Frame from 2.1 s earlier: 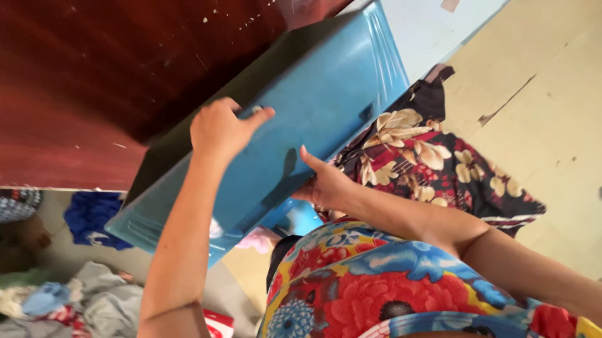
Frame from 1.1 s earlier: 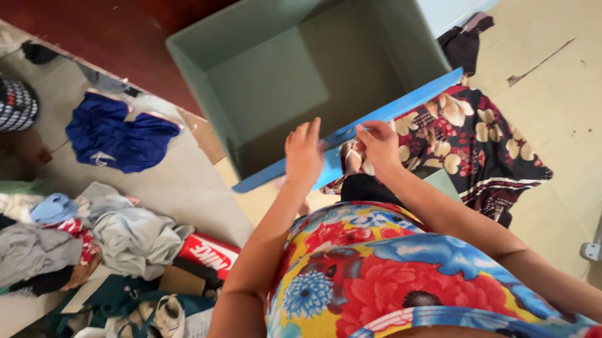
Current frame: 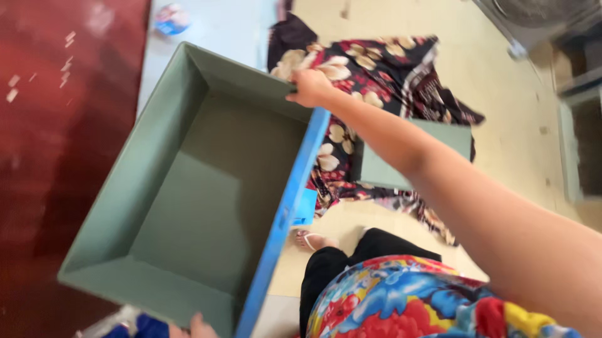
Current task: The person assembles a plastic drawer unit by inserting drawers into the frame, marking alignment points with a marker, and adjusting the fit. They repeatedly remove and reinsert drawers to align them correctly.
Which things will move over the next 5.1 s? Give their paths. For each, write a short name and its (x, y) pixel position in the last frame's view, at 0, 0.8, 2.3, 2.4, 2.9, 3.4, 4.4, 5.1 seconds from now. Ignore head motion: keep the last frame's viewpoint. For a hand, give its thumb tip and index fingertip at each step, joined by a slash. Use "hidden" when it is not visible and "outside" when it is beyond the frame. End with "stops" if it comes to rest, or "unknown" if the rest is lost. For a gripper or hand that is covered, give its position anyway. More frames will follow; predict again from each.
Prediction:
gray-green plastic drawer with blue front: (202, 192) (545, 168) outside outside outside outside outside outside
left hand: (202, 294)/(189, 285) (437, 149)/(435, 136) outside outside outside outside outside outside
right hand: (292, 98)/(300, 82) outside outside outside outside outside outside outside

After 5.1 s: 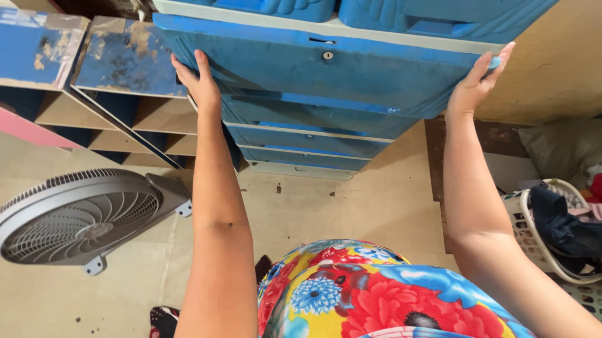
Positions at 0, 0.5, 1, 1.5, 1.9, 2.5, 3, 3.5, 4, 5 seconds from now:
gray-green plastic drawer with blue front: (329, 70) (336, 74) (334, 101) (327, 132) (300, 207) (296, 212) (292, 206) (293, 205) (292, 202) (301, 209)
right hand: (489, 57)/(514, 46) (490, 60)/(499, 46) (493, 88)/(486, 82) (477, 141)/(478, 127) (469, 220)/(460, 202) (372, 225)/(375, 223) (358, 215)/(362, 213) (354, 217)/(358, 215) (352, 219)/(355, 217) (349, 210)/(349, 210)

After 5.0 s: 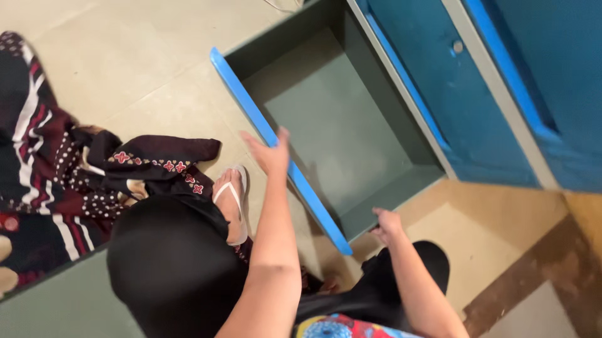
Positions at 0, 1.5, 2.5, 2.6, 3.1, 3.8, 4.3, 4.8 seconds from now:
gray-green plastic drawer with blue front: (325, 131) (341, 122) (347, 119) (338, 119) (358, 105) (364, 101) (366, 102) (373, 106)
left hand: (279, 127)/(236, 131) (336, 139)/(295, 128) (345, 132)/(304, 109) (336, 133)/(297, 110) (373, 111)/(331, 81) (388, 120)/(339, 96) (392, 117)/(344, 95) (393, 118)/(350, 95)
right hand: (375, 207)/(374, 206) (425, 187)/(423, 187) (404, 201)/(413, 198) (397, 206)/(410, 205) (433, 174)/(436, 178) (429, 184)/(429, 189) (428, 192)/(437, 190) (416, 197)/(432, 191)

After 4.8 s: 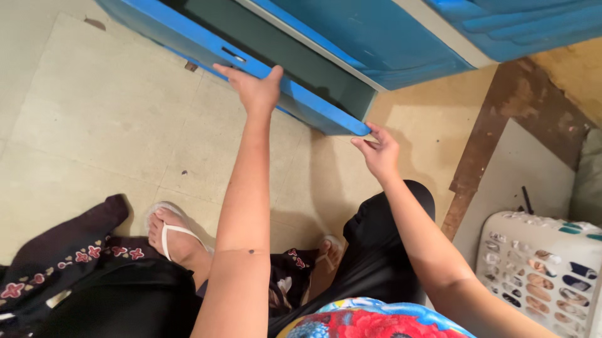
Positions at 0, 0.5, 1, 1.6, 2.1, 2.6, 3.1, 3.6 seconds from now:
gray-green plastic drawer with blue front: (249, 66) (238, 59) (252, 48) (249, 40) (249, 40) (246, 36) (246, 32) (253, 37)
left hand: (280, 68)/(216, 67) (277, 73)/(223, 57) (284, 43)/(229, 31) outside/(177, 0) outside outside outside outside
right hand: (353, 140)/(366, 123) (344, 119)/(364, 101) (324, 114)/(334, 79) (327, 90)/(327, 69) (326, 86)/(327, 67) (288, 63)/(287, 42) (291, 62)/(289, 45) (365, 94)/(376, 91)

